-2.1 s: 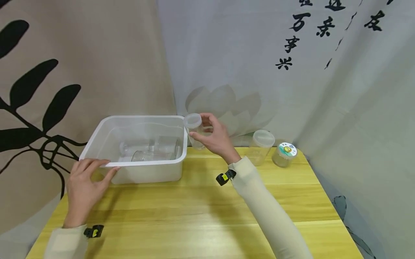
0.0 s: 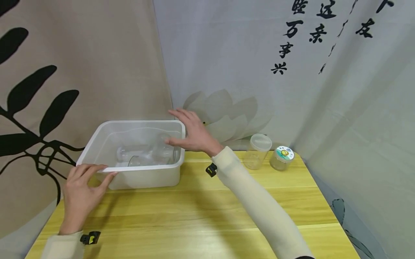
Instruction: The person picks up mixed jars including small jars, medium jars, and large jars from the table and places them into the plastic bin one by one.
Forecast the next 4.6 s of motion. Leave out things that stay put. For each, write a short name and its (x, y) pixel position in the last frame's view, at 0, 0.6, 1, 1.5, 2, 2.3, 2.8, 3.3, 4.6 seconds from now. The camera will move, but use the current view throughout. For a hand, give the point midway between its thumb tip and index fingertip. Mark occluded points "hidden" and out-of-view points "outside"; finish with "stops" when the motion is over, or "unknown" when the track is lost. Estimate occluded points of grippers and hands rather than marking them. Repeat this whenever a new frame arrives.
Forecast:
right hand: (164, 126) (179, 128) (190, 129) (207, 128) (224, 128) (233, 129) (249, 131) (259, 136) (255, 151)

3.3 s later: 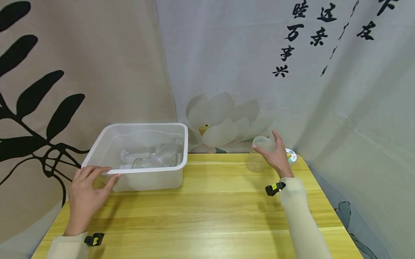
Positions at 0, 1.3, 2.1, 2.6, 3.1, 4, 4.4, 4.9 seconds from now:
large clear plastic jar: (260, 154) (260, 153) (257, 151) (254, 151) (248, 146) (232, 140) (223, 137) (209, 131)
right hand: (261, 138) (258, 153) (255, 150) (252, 147) (246, 144) (230, 139) (222, 137) (209, 130)

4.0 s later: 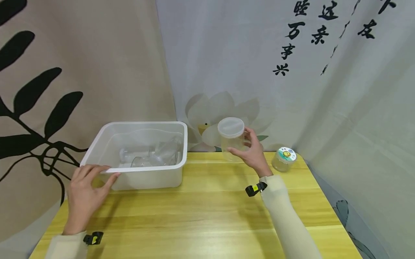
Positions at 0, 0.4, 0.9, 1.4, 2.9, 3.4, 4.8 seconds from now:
large clear plastic jar: (232, 139) (223, 136) (209, 130) (198, 125) (162, 132) (121, 142) (121, 142)
right hand: (230, 138) (222, 136) (209, 129) (196, 125) (160, 125) (163, 127) unknown

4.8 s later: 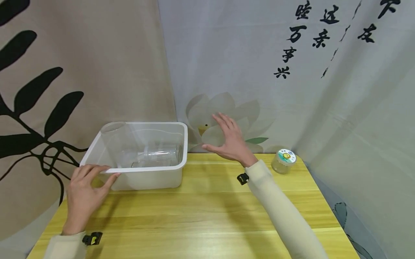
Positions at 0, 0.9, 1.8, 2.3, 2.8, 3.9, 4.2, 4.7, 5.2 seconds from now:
short jar with cartoon lid: (283, 161) (283, 161) (283, 161) (283, 161) (283, 161) (284, 162) (283, 162) (277, 160) (270, 154)

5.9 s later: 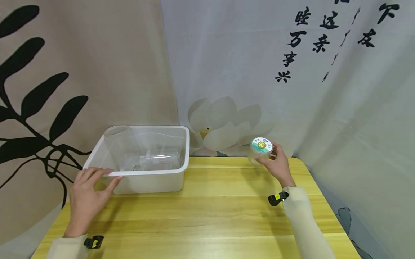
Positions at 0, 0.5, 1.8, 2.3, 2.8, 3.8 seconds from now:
short jar with cartoon lid: (260, 150) (253, 146) (227, 143) (218, 142) (204, 138) (175, 141)
right hand: (258, 149) (251, 146) (225, 141) (216, 140) (202, 138) (174, 142)

